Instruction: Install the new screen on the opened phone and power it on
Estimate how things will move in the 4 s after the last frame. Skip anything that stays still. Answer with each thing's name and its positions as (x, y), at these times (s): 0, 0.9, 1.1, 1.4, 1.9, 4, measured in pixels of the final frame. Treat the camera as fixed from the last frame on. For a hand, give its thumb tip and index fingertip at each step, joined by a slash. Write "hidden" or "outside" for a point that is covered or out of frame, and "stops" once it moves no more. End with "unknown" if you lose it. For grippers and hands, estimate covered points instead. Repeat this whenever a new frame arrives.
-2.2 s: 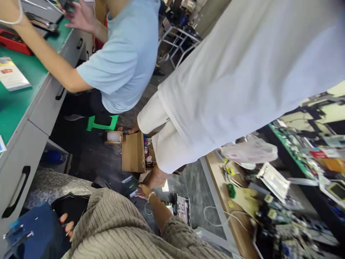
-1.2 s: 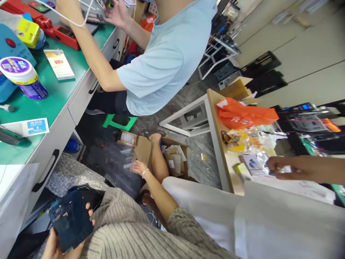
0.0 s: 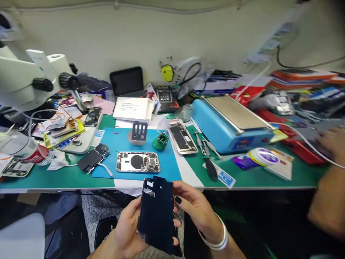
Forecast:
black adhesive shield sheet: (157, 214) (145, 223) (144, 204) (153, 206) (163, 215) (183, 212)
left hand: (144, 195)/(169, 201) (136, 215)/(155, 208) (149, 220)/(139, 190) (155, 221)/(146, 189) (141, 215)/(142, 193) (160, 223)/(165, 227)
right hand: (172, 196)/(165, 191) (155, 206)/(146, 193) (157, 221)/(149, 178) (172, 234)/(151, 180) (197, 233)/(162, 188) (214, 231)/(181, 188)

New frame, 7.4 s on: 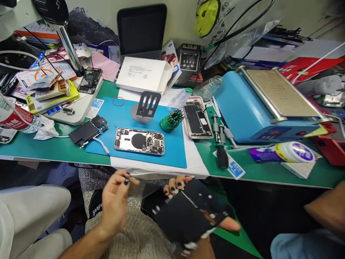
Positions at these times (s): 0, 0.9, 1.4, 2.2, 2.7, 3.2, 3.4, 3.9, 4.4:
black adhesive shield sheet: hidden (204, 208) (188, 201) (144, 173) (138, 155) (141, 141) (141, 140) stops
left hand: (125, 179)/(122, 183) (121, 177)/(125, 172) (135, 195)/(139, 190) (126, 165)/(125, 164) (125, 165)/(122, 138) (125, 150)/(118, 124) (126, 150)/(117, 127) (125, 147)/(116, 128) (124, 145)/(117, 129)

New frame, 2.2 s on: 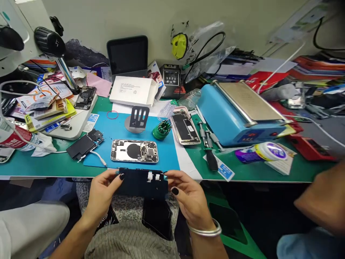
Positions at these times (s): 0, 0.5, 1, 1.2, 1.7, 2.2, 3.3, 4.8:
black adhesive shield sheet: (142, 183) (135, 166) (138, 152) stops
left hand: (124, 176)/(123, 176) (124, 177)/(119, 151) (123, 162)/(115, 137) (124, 161)/(115, 140) (123, 159)/(114, 141) (122, 157)/(114, 142) (132, 159)/(132, 151) (134, 157)/(137, 152)
right hand: (169, 184)/(165, 171) (154, 164)/(153, 157) (156, 150)/(156, 146) (154, 149)/(155, 146) (152, 152)/(156, 148) (151, 150)/(157, 148) (159, 153)/(159, 146) (143, 157)/(141, 148)

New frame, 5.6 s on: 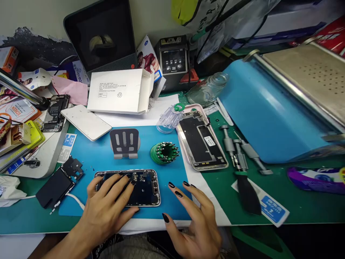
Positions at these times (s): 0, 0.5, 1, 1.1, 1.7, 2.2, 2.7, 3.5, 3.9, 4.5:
black adhesive shield sheet: (131, 188) (131, 188) (131, 190) (130, 189) (126, 210) (117, 205) (126, 192) (130, 187) (127, 192) (128, 188)
left hand: (135, 201)/(134, 186) (135, 203)/(133, 187) (141, 205)/(140, 184) (141, 205)/(140, 184) (112, 207)/(111, 191) (56, 209)/(52, 199) (140, 194)/(142, 182) (134, 188)/(137, 183) (121, 197)/(125, 191) (118, 172)/(122, 170)
right hand: (168, 208)/(176, 191) (169, 209)/(175, 195) (164, 210)/(170, 196) (164, 210)/(169, 196) (161, 216)/(167, 201) (170, 221)/(172, 213) (155, 224)/(153, 213) (163, 221)/(166, 212) (145, 222)/(148, 204) (139, 220)/(140, 202)

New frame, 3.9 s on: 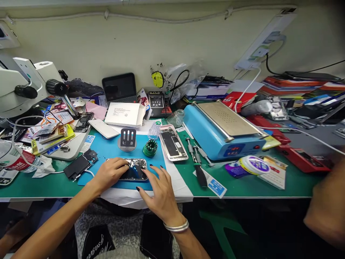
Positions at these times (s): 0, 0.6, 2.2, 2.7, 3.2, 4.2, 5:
blue backing film: hidden (130, 161) (166, 248) hidden hidden hidden hidden
phone screen assembly: (172, 144) (172, 144) (172, 144) (172, 144) (172, 144) (168, 144) (190, 150)
left hand: (126, 168)/(129, 167) (125, 155)/(127, 157) (146, 239)/(157, 235) unknown
right hand: (140, 185)/(142, 170) (136, 187)/(138, 175) (173, 242)/(168, 239) unknown

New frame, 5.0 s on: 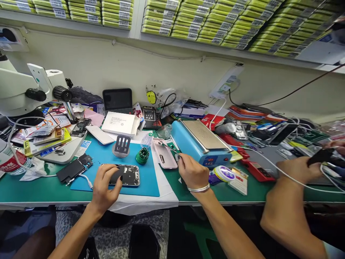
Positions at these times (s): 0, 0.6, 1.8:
phone screen assembly: (177, 158) (133, 187) (121, 176)
left hand: (119, 177)/(120, 171) (143, 198)/(139, 188) (113, 162)/(121, 166)
right hand: (182, 156)/(178, 154) (143, 231)/(141, 219) (136, 181)/(136, 173)

